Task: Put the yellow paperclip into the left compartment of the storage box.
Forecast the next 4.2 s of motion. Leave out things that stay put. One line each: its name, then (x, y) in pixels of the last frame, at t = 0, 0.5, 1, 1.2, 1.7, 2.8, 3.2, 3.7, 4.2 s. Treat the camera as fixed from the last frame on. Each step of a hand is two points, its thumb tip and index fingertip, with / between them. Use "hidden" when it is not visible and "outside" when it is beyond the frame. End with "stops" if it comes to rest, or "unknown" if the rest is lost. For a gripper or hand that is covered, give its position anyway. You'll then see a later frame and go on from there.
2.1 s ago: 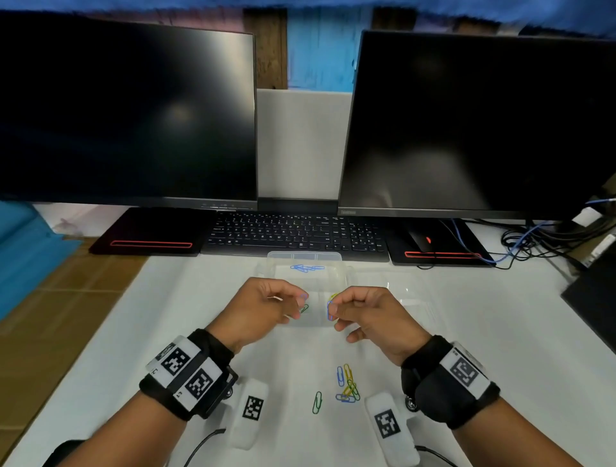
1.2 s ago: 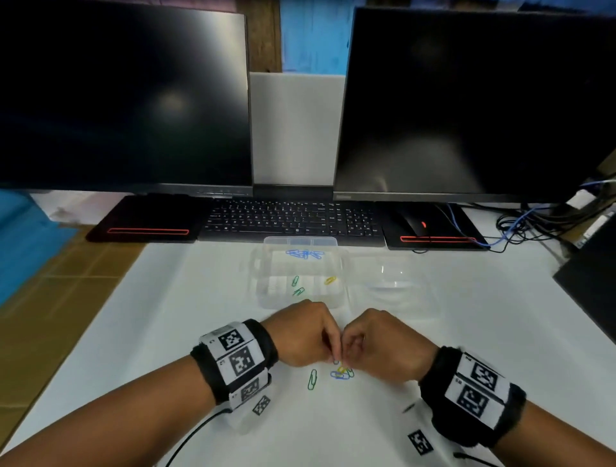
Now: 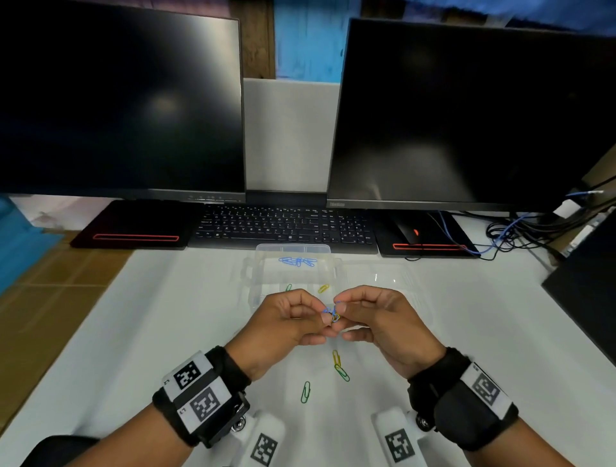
yellow paperclip: (335, 317) (325, 303) (323, 310) (325, 301) (339, 331) (315, 286) stops
blue paperclip: (328, 311) (316, 294) (318, 296) (315, 288) (331, 313) (294, 283) (295, 285) hidden hidden
blue paperclip: (333, 313) (333, 303) hidden hidden hidden hidden (323, 275) hidden hidden
left hand: (329, 319)/(326, 316) (319, 301)/(315, 295) (322, 304)/(315, 300) (319, 299)/(312, 293) (335, 320)/(330, 316) (295, 285)/(294, 289) (292, 290)/(293, 286) (283, 250)/(290, 255) (316, 405)/(290, 403)
right hand: (337, 305)/(334, 303) (339, 306)/(332, 297) (331, 310)/(328, 308) (334, 304)/(332, 302) (337, 306)/(329, 310) (337, 287)/(334, 293) (330, 279)/(324, 281) (328, 261)/(329, 266) (331, 375)/(352, 367)

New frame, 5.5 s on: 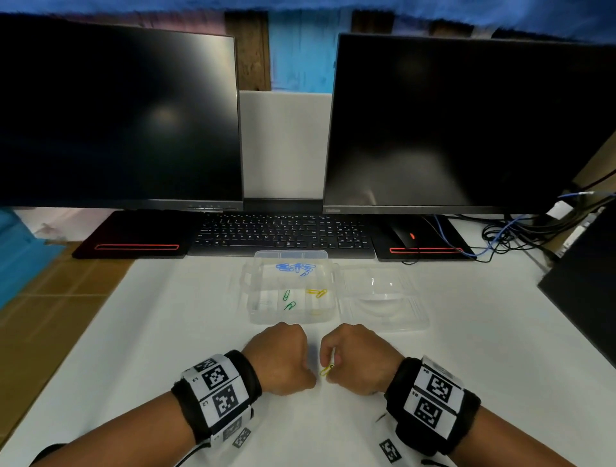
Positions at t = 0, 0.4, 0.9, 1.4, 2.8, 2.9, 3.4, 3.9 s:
green paperclip: hidden (304, 325) (297, 302) hidden hidden hidden hidden hidden
green paperclip: hidden (339, 365) (332, 334) (322, 328) (310, 325) (310, 325) (307, 317) hidden
yellow paperclip: (326, 370) (331, 349) (336, 323) (326, 312) (315, 316) (316, 314) (314, 315) (310, 315)
left hand: (309, 377)/(292, 379) (301, 327)/(302, 328) (295, 307)/(294, 300) (324, 315)/(322, 312) (308, 336)/(306, 335) (308, 333)/(308, 335) (310, 332)/(302, 328) (299, 318)/(299, 318)
right hand: (328, 369)/(320, 365) (334, 347)/(335, 360) (338, 319)/(337, 321) (330, 310)/(329, 310) (321, 315)/(320, 317) (322, 313)/(321, 316) (320, 316)/(319, 319) (324, 316)/(318, 320)

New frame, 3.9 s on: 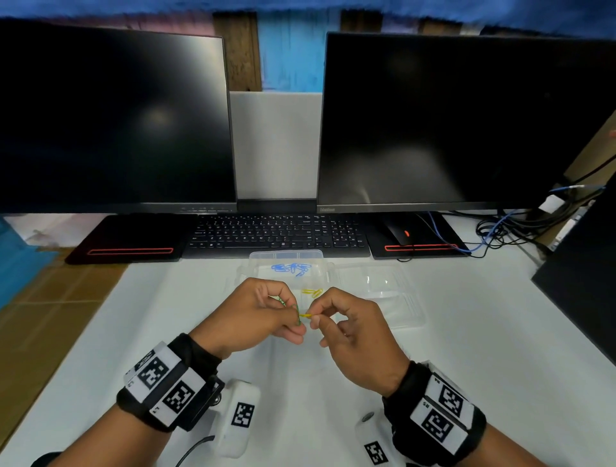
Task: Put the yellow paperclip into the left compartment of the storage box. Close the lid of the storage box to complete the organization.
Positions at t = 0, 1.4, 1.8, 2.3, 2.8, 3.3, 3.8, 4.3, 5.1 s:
clear plastic lid: (379, 294) (379, 294) (379, 294) (379, 294) (379, 294) (379, 294) (379, 299) (401, 291) (289, 286)
green paperclip: hidden (302, 336) (300, 324) (307, 310) (292, 290) (284, 304) (284, 304) (284, 304) hidden
yellow paperclip: (305, 315) (311, 335) (314, 324) (315, 317) (306, 327) (305, 313) (303, 301) (303, 301) hidden
left hand: (294, 319)/(294, 319) (296, 335)/(293, 341) (291, 326)/(289, 332) (296, 312)/(296, 318) (289, 297)/(290, 305) (263, 284)/(264, 289) (252, 289)/(247, 270) (244, 291)/(247, 275) (252, 277)/(267, 282)
right hand: (319, 316)/(313, 320) (305, 345)/(288, 330) (309, 332)/(311, 334) (309, 322)/(323, 336) (317, 328)/(315, 342) (323, 279)/(325, 283) (358, 324)/(357, 289) (388, 331)/(376, 283) (274, 310)/(278, 278)

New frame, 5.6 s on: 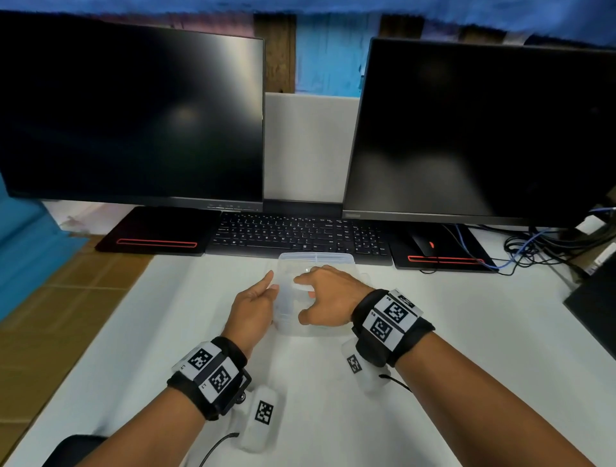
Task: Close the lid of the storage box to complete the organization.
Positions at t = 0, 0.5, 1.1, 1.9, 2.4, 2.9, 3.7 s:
left hand: (277, 287)/(274, 271) (275, 293)/(274, 274) (273, 296)/(272, 274) (355, 277)/(344, 254) (352, 275)/(342, 255) (353, 276)/(344, 255) (286, 268)/(267, 292)
right hand: (298, 318)/(295, 276) (308, 318)/(301, 278) (299, 323)/(300, 284) (382, 268)/(379, 276) (355, 268)/(372, 288) (353, 273)/(360, 284) (285, 313)/(293, 271)

